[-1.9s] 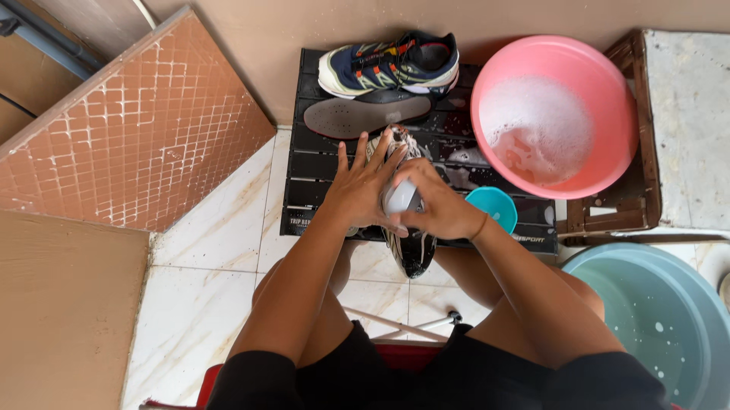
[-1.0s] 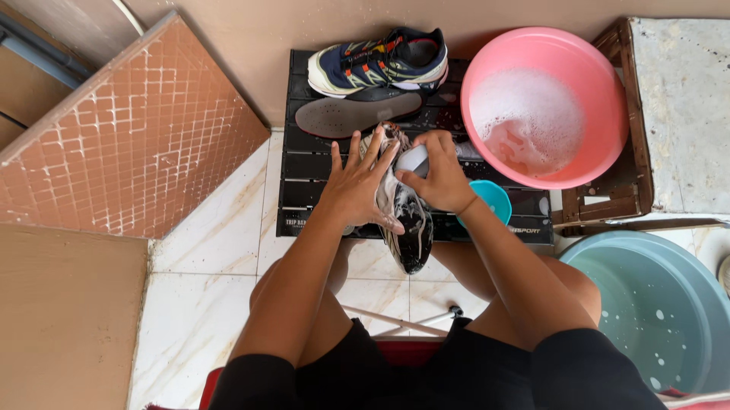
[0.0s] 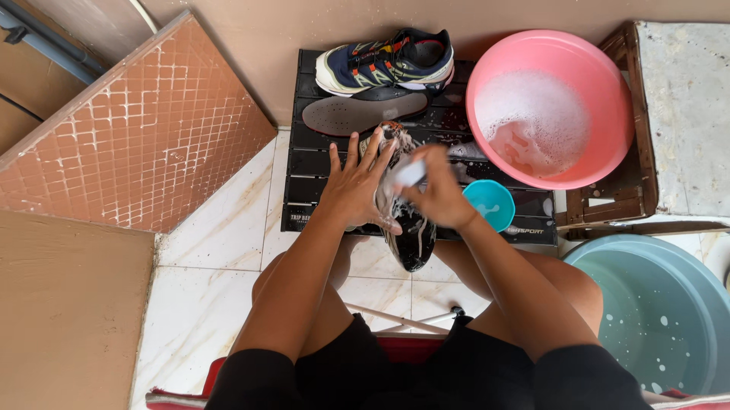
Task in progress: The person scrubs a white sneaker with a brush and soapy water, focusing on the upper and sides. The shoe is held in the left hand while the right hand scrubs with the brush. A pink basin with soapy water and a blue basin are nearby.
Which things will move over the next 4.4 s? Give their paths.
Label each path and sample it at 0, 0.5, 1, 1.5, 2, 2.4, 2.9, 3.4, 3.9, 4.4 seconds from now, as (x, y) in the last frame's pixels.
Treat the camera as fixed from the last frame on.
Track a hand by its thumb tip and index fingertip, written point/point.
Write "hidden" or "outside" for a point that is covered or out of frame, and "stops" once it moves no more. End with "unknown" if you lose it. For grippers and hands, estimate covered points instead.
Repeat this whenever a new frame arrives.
white scrub brush: (409, 174) (400, 187) (396, 197) (399, 190) (417, 164) (400, 189) (393, 204) (402, 186) (414, 177) (423, 161)
left hand: (405, 235)/(394, 142) (409, 234)/(396, 139) (406, 240)/(397, 140) (402, 240)/(395, 140) (401, 242)/(394, 140) (400, 243)/(391, 142) (389, 235)/(393, 143) (402, 242)/(392, 142) stops
right hand: (392, 187)/(409, 163) (386, 206)/(396, 173) (389, 220)/(388, 188) (389, 210)/(395, 180) (393, 183)/(410, 161) (390, 204)/(395, 181) (384, 225)/(390, 202) (387, 195)/(402, 189) (400, 187)/(418, 182) (410, 171)/(426, 153)

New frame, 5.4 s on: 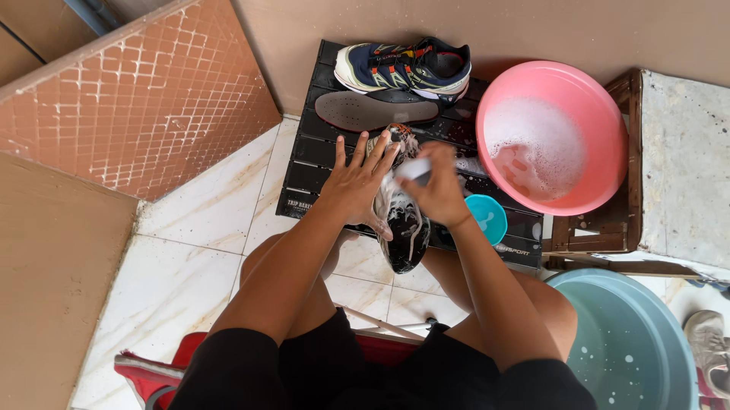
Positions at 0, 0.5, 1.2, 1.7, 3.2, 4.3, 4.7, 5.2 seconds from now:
white scrub brush: (413, 170) (405, 187) (402, 179) (407, 164) (389, 196) (426, 187) (443, 187) (445, 187)
left hand: (393, 243)/(399, 146) (390, 246)/(397, 148) (379, 229)/(392, 141) (360, 202)/(393, 143) (372, 206)/(393, 142) (381, 229)/(391, 140) (416, 205)/(428, 153) (456, 268)/(446, 220)
right hand: (397, 184)/(412, 165) (394, 199)/(403, 179) (380, 199)/(398, 151) (389, 177)/(407, 149) (380, 217)/(383, 188) (420, 202)/(430, 172) (433, 190)/(443, 160) (434, 188)/(441, 159)

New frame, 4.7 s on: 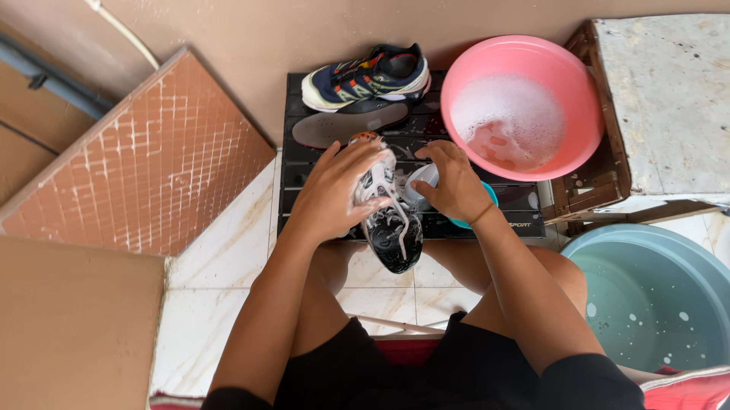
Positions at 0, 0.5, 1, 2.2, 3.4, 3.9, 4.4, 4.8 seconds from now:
white scrub brush: (422, 181) (421, 181) (418, 181) (419, 180) (417, 183) (412, 183) (390, 178) (371, 199)
left hand: (391, 204)/(389, 153) (416, 252)/(399, 210) (445, 346)/(440, 269) unknown
right hand: (413, 186)/(416, 156) (410, 184)/(410, 155) (411, 190)/(409, 160) (405, 191)/(406, 163) (405, 193)/(406, 165) (404, 196)/(415, 163) (371, 197)/(386, 157) (366, 217)/(367, 180)

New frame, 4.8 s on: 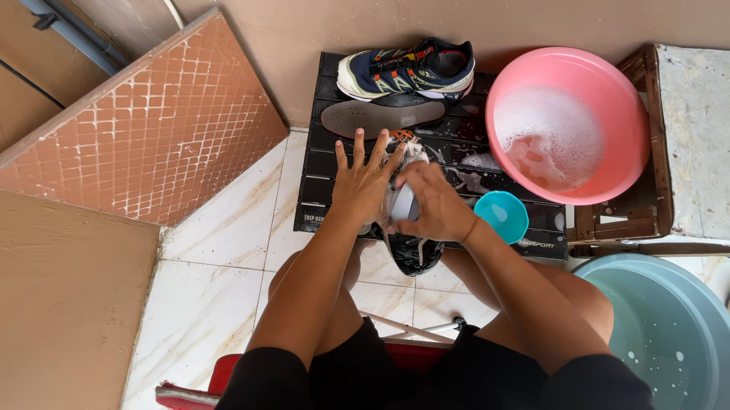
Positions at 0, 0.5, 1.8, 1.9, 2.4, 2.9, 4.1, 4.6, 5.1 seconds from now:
white scrub brush: (403, 200) (404, 198) (412, 181) (413, 178) (412, 179) (413, 175) (417, 173) (419, 172) (422, 162)
right hand: (395, 218)/(402, 181) (399, 214)/(401, 180) (398, 201)/(414, 166) (397, 202)/(410, 172) (403, 205)/(409, 176) (404, 201)/(410, 173) (402, 196)/(420, 167) (406, 194)/(420, 165) (413, 185)/(424, 158)

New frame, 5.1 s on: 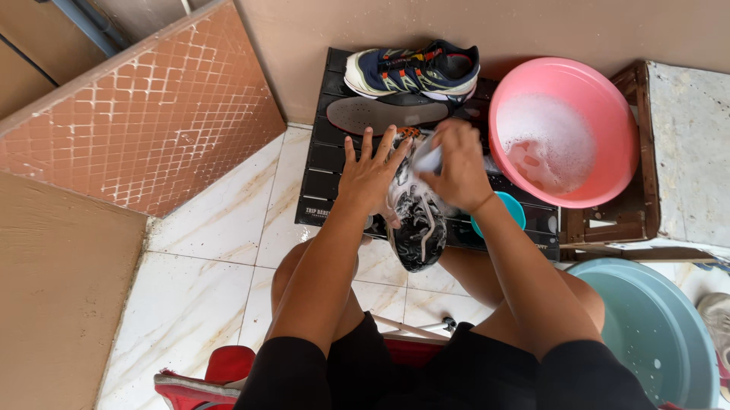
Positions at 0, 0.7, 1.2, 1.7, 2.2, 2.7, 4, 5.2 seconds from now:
white scrub brush: (427, 157) (420, 167) (421, 164) (421, 168) (425, 164) (500, 183) (458, 182) (441, 171)
left hand: (396, 226)/(408, 139) (400, 224)/(406, 138) (385, 219)/(409, 139) (393, 226)/(407, 140) (394, 228)/(408, 139) (403, 223)/(396, 135) (398, 219)/(399, 142) (390, 218)/(390, 134)
right hand: (416, 180)/(429, 154) (410, 190)/(426, 160) (409, 191)/(418, 164) (409, 194)/(419, 166) (408, 190)/(427, 160) (486, 192)/(508, 170) (444, 193)/(470, 165) (444, 164)/(452, 165)

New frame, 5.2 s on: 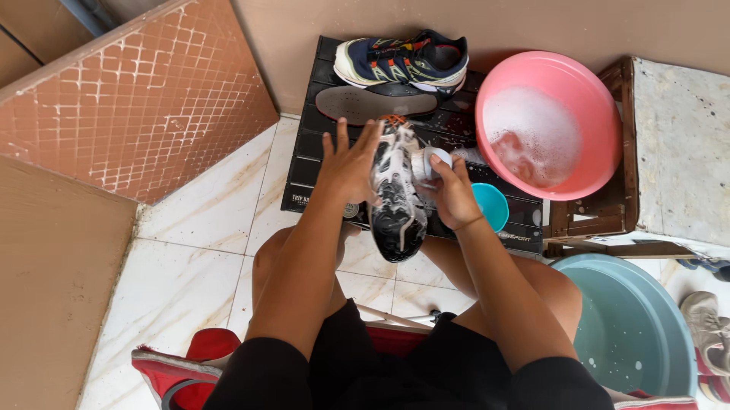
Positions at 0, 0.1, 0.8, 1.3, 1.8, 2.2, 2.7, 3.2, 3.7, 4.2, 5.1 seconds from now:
white scrub brush: (430, 164) (429, 162) (430, 160) (431, 169) (424, 164) (432, 153) (437, 147) (437, 161) (444, 154) (448, 153) (433, 171)
left hand: (379, 210)/(380, 126) (368, 206)/(371, 123) (405, 196)/(389, 135) (397, 198)/(409, 141) (405, 200)/(395, 145) (418, 197)/(401, 149) (413, 206)/(399, 151) stops
right hand: (433, 156)/(442, 158) (436, 153)/(438, 160) (416, 165)/(443, 153) (423, 163)/(438, 159) (408, 173)/(433, 150) (412, 170)/(442, 144) (420, 167)/(433, 145) (420, 176)/(424, 150) (425, 172)/(428, 151) (429, 172)/(432, 151) (416, 184)/(416, 164)

